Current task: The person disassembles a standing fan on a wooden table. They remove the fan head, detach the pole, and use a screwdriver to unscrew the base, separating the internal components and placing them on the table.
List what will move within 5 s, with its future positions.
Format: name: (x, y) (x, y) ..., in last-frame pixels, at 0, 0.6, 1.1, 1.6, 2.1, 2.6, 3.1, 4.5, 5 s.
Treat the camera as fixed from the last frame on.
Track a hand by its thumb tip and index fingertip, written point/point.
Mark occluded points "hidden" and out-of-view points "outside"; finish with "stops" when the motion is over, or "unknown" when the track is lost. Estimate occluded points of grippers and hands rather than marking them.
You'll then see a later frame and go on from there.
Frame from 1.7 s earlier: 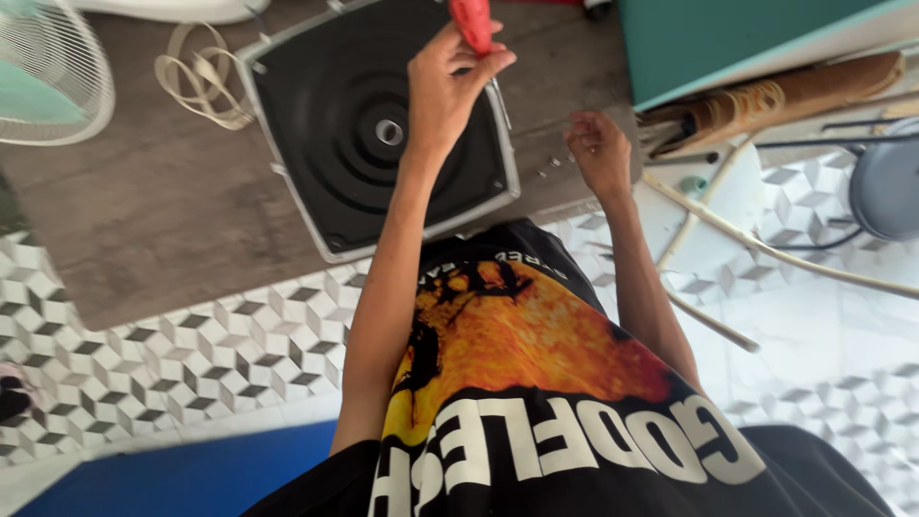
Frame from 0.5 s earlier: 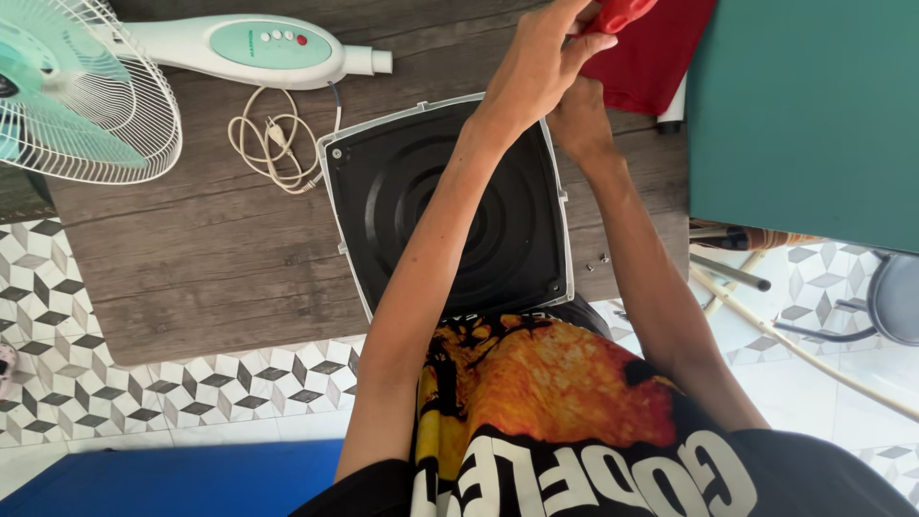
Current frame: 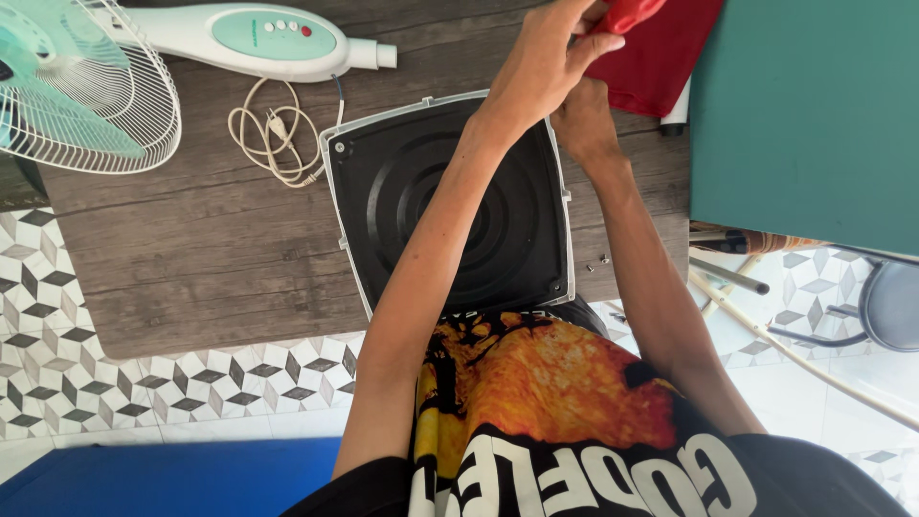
left hand: (618, 36)/outside (623, 46)/outside (615, 51)/(624, 2) (606, 67)/(609, 26) (609, 67)/(613, 31) (605, 72)/(603, 36) (604, 69)/(609, 32) (602, 68)/(602, 31) (599, 64)/(602, 25)
right hand: (553, 95)/(554, 90) (548, 94)/(553, 87) (639, 30)/outside (591, 27)/outside (594, 47)/outside (585, 47)/outside (598, 37)/outside (590, 33)/outside (605, 28)/outside

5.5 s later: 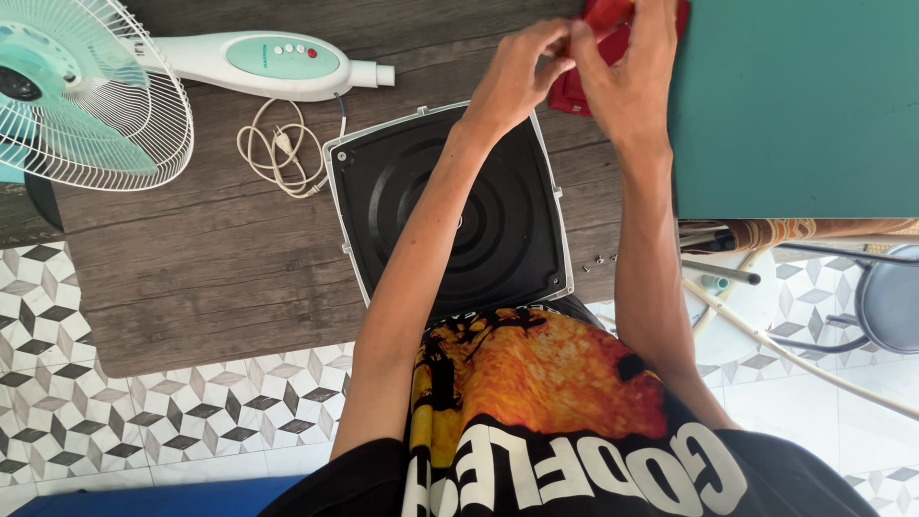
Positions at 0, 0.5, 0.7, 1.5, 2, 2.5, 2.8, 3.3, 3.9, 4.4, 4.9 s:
red screwdriver with yellow cap: (596, 22) (589, 27) (582, 28) (581, 29) (585, 32) (567, 36) (560, 39) (551, 41) (548, 64) (556, 127) (563, 183)
small silver screw: hidden hidden hidden hidden hidden hidden (534, 115) (532, 122) (549, 151) (595, 249) (592, 251)
left hand: (580, 66)/(581, 31) (577, 69)/(571, 41) (576, 69)/(577, 34) (578, 69)/(575, 37) (582, 68)/(573, 46) (581, 67)/(568, 31) (580, 65)/(565, 24) (576, 58)/(557, 36) (578, 73)/(551, 60) unknown
right hand: (579, 22)/outside (571, 26)/outside (579, 20)/outside (576, 14)/outside (570, 13)/outside (593, 49)/(590, 45) (523, 122)/(531, 111) (519, 126)/(527, 116) (551, 148)/(558, 143) (597, 247)/(599, 242) (601, 251)/(600, 243)

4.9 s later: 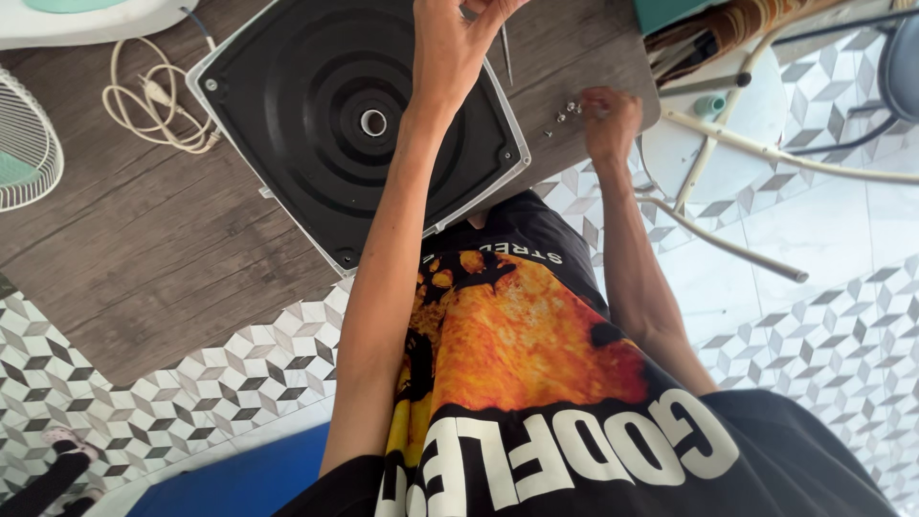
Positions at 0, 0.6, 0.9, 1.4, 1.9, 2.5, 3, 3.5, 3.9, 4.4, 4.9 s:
red screwdriver with yellow cap: (505, 40) (235, 57) (225, 135) (227, 136) (238, 164) (302, 192) (268, 158) (349, 160) (352, 171) (360, 173) (382, 201)
square black fan base with white rim: (372, 124) (372, 124) (320, 188) (270, 178) (315, 158) (333, 154) (286, 178) stops
left hand: outside (249, 39)/(242, 40) (267, 151)/(238, 153) (266, 156)/(242, 157) (261, 178)/(246, 173) (321, 207)/(306, 206) (259, 178)/(296, 185) (346, 156)/(375, 163) (344, 187)/(374, 164) (355, 194)/(382, 184) (378, 230)/(389, 200)
right hand: (591, 100)/(587, 91) (564, 140)/(581, 139) (525, 188)/(527, 189) (410, 220)/(457, 209) (522, 162)/(551, 164) (419, 213)/(467, 205) (436, 207)/(477, 193) (355, 245)/(360, 231) (356, 241)/(355, 230) (358, 237)/(358, 226) (364, 237)/(359, 229)

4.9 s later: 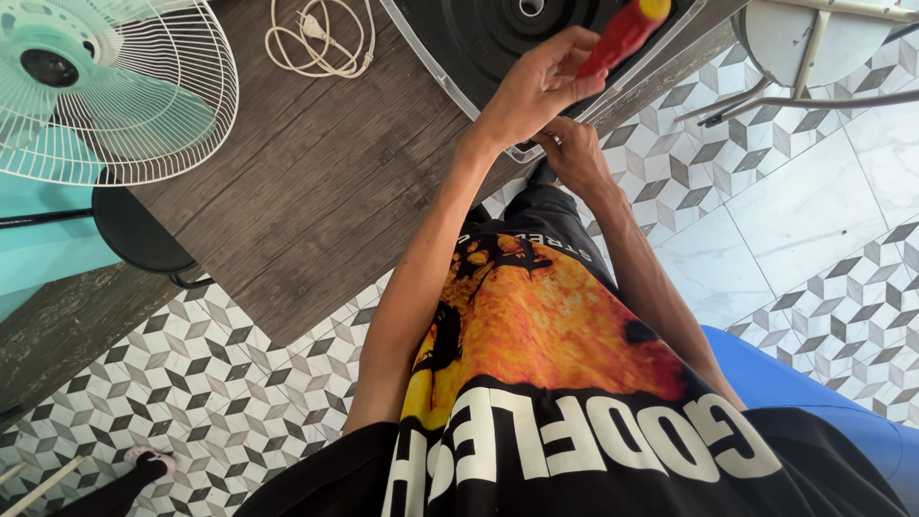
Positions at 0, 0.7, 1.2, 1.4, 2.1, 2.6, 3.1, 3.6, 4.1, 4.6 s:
red screwdriver with yellow cap: (605, 56) (587, 66) (554, 59) (559, 55) (559, 38) (553, 31) (546, 35) (550, 26) (544, 40) (543, 30)
left hand: (600, 88)/(608, 58) (589, 99)/(579, 69) (557, 87)/(560, 46) (561, 83)/(555, 57) (554, 63)/(551, 23) (557, 61)/(547, 19) (554, 64)/(543, 26) stops
right hand: (537, 138)/(532, 129) (630, 57)/(629, 38) (538, 67)/(575, 26) (536, 53)/(578, 10) (537, 42)/(566, 20) (537, 34)/outside (535, 33)/outside (540, 32)/outside (524, 39)/outside (529, 26)/(555, 1)

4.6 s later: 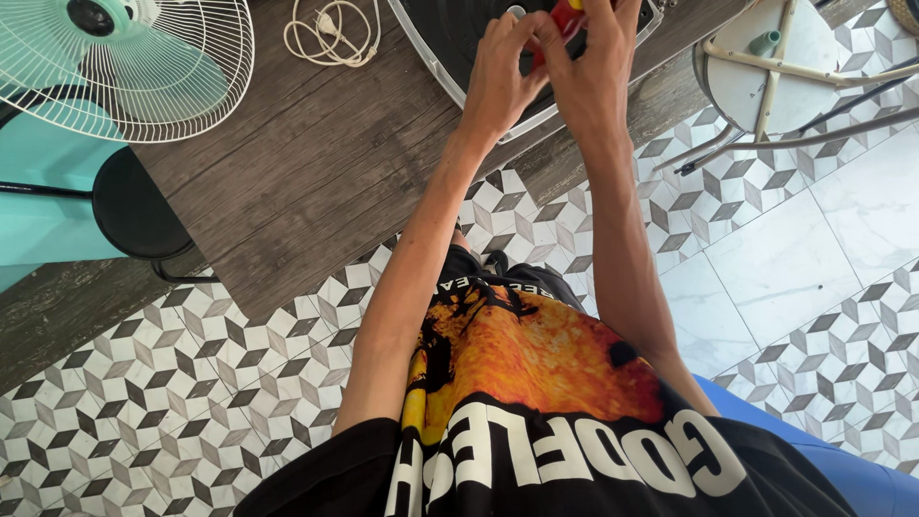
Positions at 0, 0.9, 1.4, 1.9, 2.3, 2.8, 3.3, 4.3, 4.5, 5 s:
red screwdriver with yellow cap: (554, 29) (553, 32) (546, 33) (550, 31) (543, 35) (541, 40) (531, 47) outside outside outside
small silver screw: hidden hidden hidden hidden hidden (513, 135) (519, 142) (533, 121) (629, 66) (695, 50)
left hand: (557, 62)/(550, 26) (557, 68)/(546, 26) (554, 68)/(544, 31) (558, 68)/(545, 34) (554, 69)/(538, 21) (562, 58)/(540, 14) (554, 64)/(530, 31) outside outside outside
right hand: (543, 20)/outside (543, 22)/outside (546, 14)/outside (537, 24)/outside (545, 24)/outside (532, 121)/(532, 104) (517, 142)/(523, 133) (540, 123)/(543, 115) (628, 72)/(635, 64) (693, 60)/(697, 47)

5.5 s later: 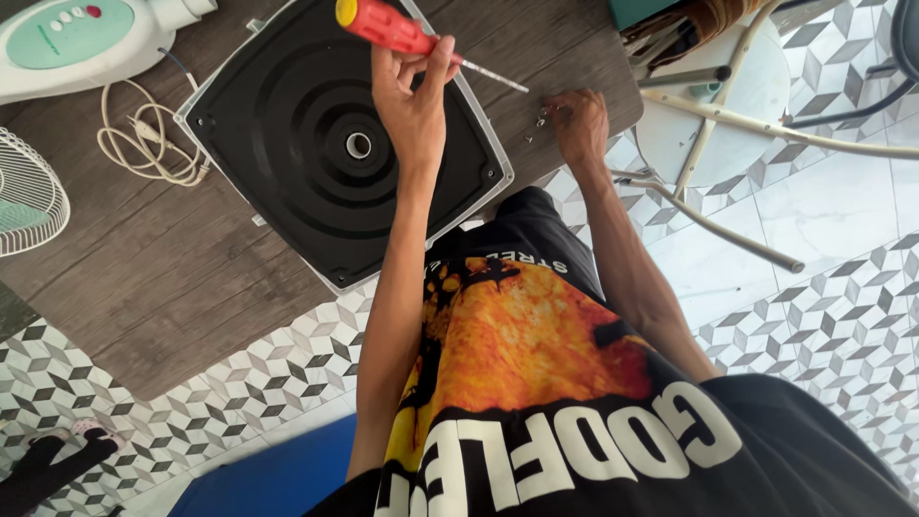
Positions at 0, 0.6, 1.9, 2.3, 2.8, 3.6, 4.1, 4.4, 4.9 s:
red screwdriver with yellow cap: (424, 45) (367, 51) (403, 29) (507, 32) (551, 29) (546, 22) (517, 21) (503, 78) (354, 298)
square black fan base with white rim: (356, 145) (356, 145) (356, 145) (356, 145) (356, 145) (356, 145) (356, 145) (356, 145) (290, 160)
left hand: (448, 45)/(425, 26) (386, 48)/(354, 25) (422, 36)/(395, 2) (516, 33)/outside (515, 74)/(510, 53) (285, 216)/(278, 208) (306, 241)/(298, 234) (315, 235)/(308, 227) (232, 225)/(212, 208)
right hand: (553, 112)/(553, 101) (471, 122)/(469, 111) (499, 129)/(506, 94) (552, 119)/(557, 104) (587, 101)/(592, 94) (564, 101)/(574, 82) (553, 49)/(550, 43) (509, 106)/(511, 103) (322, 269)/(331, 267)

